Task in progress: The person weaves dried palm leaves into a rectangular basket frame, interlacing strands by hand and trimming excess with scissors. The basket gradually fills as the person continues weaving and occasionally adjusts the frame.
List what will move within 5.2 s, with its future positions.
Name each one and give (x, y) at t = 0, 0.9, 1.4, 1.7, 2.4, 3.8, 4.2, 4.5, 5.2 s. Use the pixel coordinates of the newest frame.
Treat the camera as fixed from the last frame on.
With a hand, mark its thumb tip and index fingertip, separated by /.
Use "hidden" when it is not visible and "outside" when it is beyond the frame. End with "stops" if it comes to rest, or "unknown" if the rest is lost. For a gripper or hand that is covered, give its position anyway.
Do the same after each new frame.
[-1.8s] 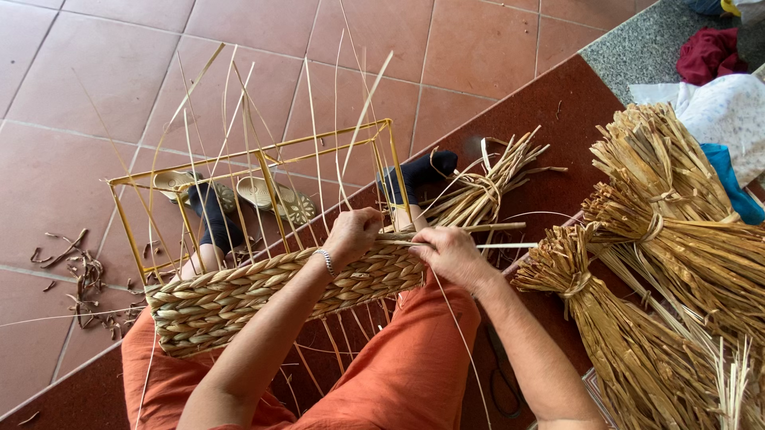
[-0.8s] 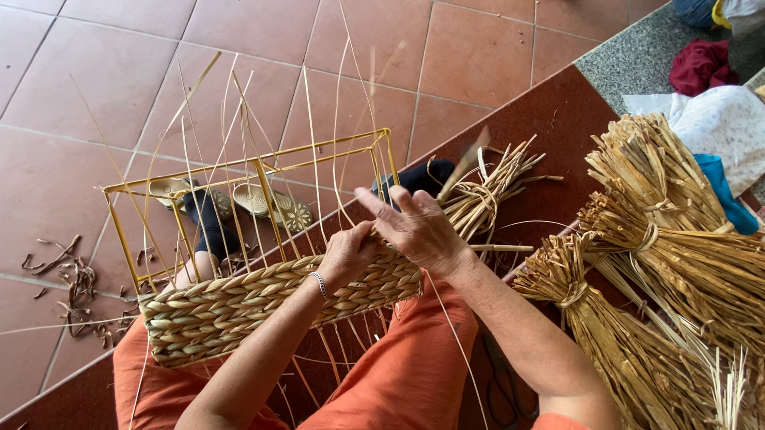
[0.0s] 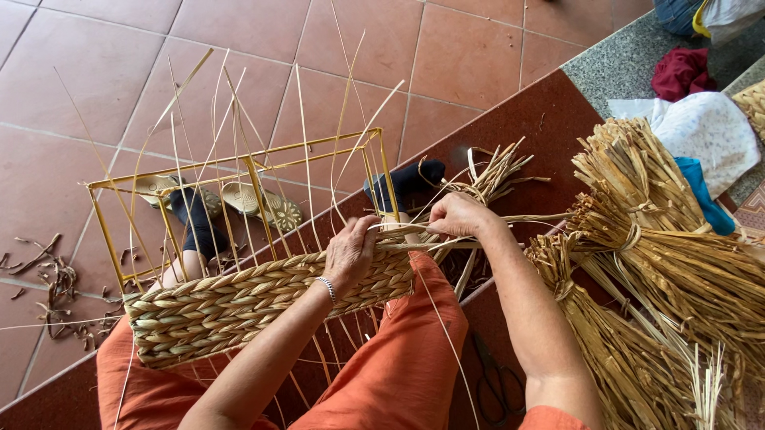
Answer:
partly woven basket on yellow wire frame: (257, 257) (253, 258) (263, 257) (253, 266) (245, 267) (254, 263) stops
long dried leaf weaving strand: hidden hidden hidden hidden hidden (389, 274) (444, 300) (444, 301) (453, 291)
left hand: (376, 228)/(376, 220) (354, 228)/(355, 213) (126, 292)/(91, 288) (91, 293)/(116, 289) (125, 296)/(90, 279) (347, 280)/(354, 273) (345, 288)/(356, 281) (346, 281)/(354, 276) (364, 252)/(362, 257)
right hand: (428, 232)/(431, 230) (406, 254)/(415, 257) (411, 255)/(406, 250) (406, 271)/(400, 269) (441, 271)/(445, 269) (403, 260)/(396, 250) (371, 272)/(376, 267) (362, 269)/(373, 264) (395, 286)/(399, 276)

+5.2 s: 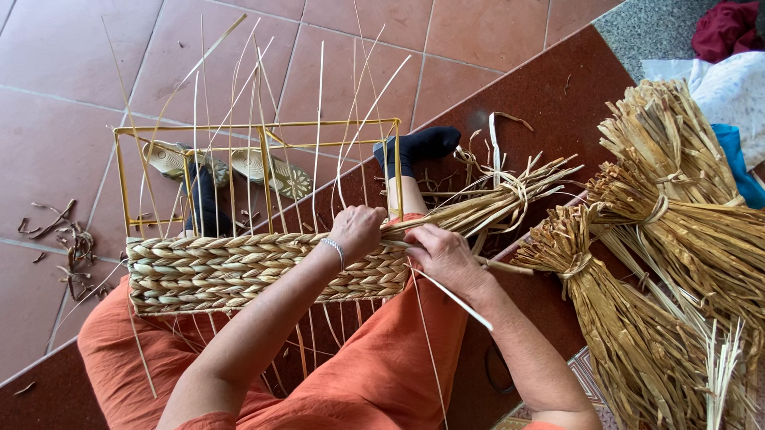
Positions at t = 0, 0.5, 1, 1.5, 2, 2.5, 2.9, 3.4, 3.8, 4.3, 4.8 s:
long dried leaf weaving strand: (466, 260) (404, 231) (430, 244) (426, 242) (450, 242) (529, 125) (425, 106) (363, 109) (355, 113) (356, 133) (349, 142)
left hand: (375, 219)/(373, 225) (378, 236)/(388, 232) (383, 221)/(381, 217) (378, 211)/(376, 201) (379, 208)/(367, 171) (400, 218)/(389, 227) (388, 215)/(380, 202) (397, 236)/(389, 241) (371, 242)/(380, 225) (235, 263)/(242, 254) (210, 262)/(217, 255)
right hand: (407, 254)/(411, 245) (393, 209)/(397, 207) (406, 224)/(414, 220) (406, 230)/(422, 223) (434, 251)/(436, 236) (422, 192)/(434, 183) (402, 229)/(399, 222) (398, 221)/(399, 211) (405, 217)/(411, 211) (414, 208)/(411, 211) (409, 210)/(407, 218)

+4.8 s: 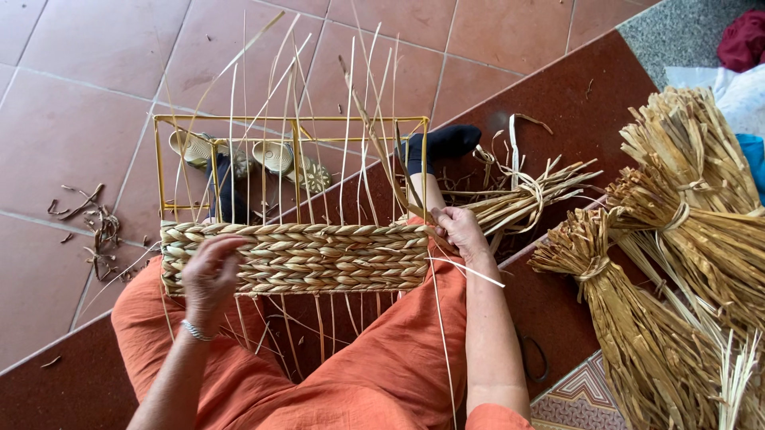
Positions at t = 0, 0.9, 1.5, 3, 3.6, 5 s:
long dried leaf weaving strand: (373, 137) (466, 225) (483, 218) (250, 140) (244, 154) (278, 288)
left hand: (235, 248)/(242, 242) (167, 226)/(167, 225) (171, 225)/(166, 223) (406, 197)/(413, 199) (402, 198)/(411, 202) (407, 201)/(402, 203)
right hand: (428, 207)/(426, 215) (459, 199)/(458, 202) (508, 191)/(489, 196) (426, 205)/(434, 203) (430, 234)/(431, 231) (421, 204)/(419, 202)

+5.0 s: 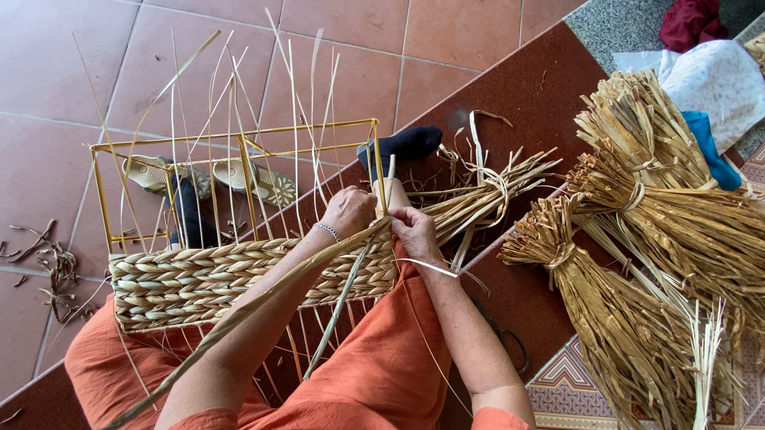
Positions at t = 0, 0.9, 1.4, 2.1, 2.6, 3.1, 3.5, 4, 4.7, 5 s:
long dried leaf weaving strand: (245, 311) (397, 152) (578, 164) (290, 115) (275, 152) (260, 185) (249, 254) (244, 251) (245, 250) (337, 205)
left hand: (372, 207)/(367, 209) (380, 219)/(379, 209) (390, 216)/(398, 210) (366, 238)/(352, 249) (351, 207)/(351, 212) (346, 239)/(335, 203) (334, 240)/(330, 241) (361, 272)/(336, 244) (338, 263)/(349, 253) (336, 227)/(343, 216)
right hand: (386, 209)/(384, 207) (392, 201)/(378, 207) (382, 221)/(386, 208) (383, 225)/(374, 210) (385, 221)/(379, 209) (372, 225)/(371, 224) (370, 208)/(375, 210) (363, 206)/(351, 203) (362, 227)/(360, 222) (368, 225)/(367, 221)

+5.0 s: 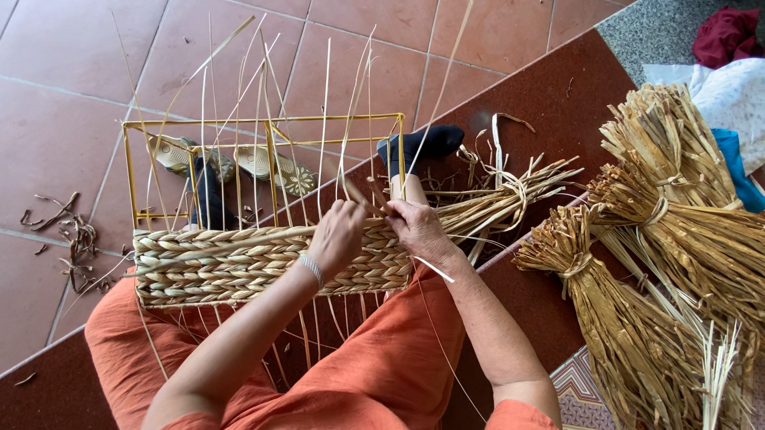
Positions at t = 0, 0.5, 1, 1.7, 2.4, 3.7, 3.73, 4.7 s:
long dried leaf weaving strand: (356, 197) (352, 265) (316, 316) (322, 217) (252, 170) (339, 226) (340, 226) hidden
left hand: (354, 219)/(362, 209) (350, 219)/(361, 228) (336, 229)/(336, 221) (340, 225)/(341, 215) (357, 232)/(355, 226) (338, 238)/(331, 234) (338, 238)/(330, 235) (356, 196)/(341, 189)
right hand: (386, 219)/(385, 215) (383, 215)/(379, 209) (374, 218)/(378, 218) (369, 226)/(361, 216) (365, 214)/(361, 215) (509, 235)/(492, 249) (487, 246)/(474, 258) (370, 214)/(362, 202)

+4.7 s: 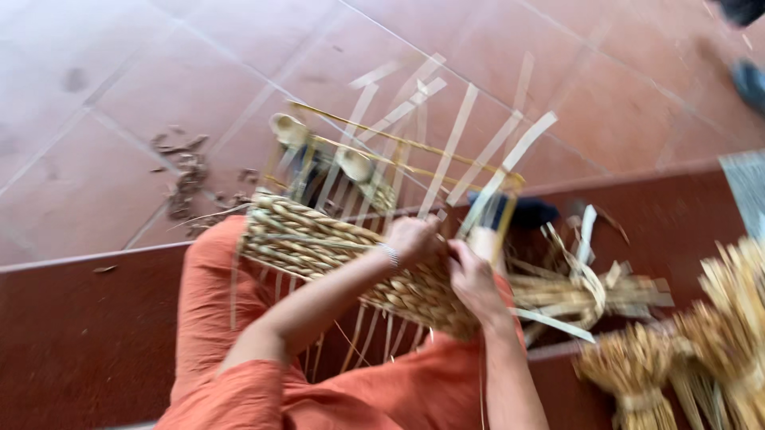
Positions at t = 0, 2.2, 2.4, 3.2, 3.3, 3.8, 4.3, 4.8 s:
long dried leaf weaving strand: hidden hidden (379, 295) (388, 314) (388, 314) (388, 314) (388, 314) (365, 304)
dried leaf strand: hidden hidden hidden (519, 250) (490, 239) (393, 227) (294, 214) (301, 221)
left hand: (445, 235)/(434, 223) (417, 242)/(408, 239) (418, 240)/(408, 239) (498, 236)/(507, 231) (469, 213)/(481, 217) (246, 136)/(248, 135) (408, 245)/(402, 238) (425, 268)/(420, 254)

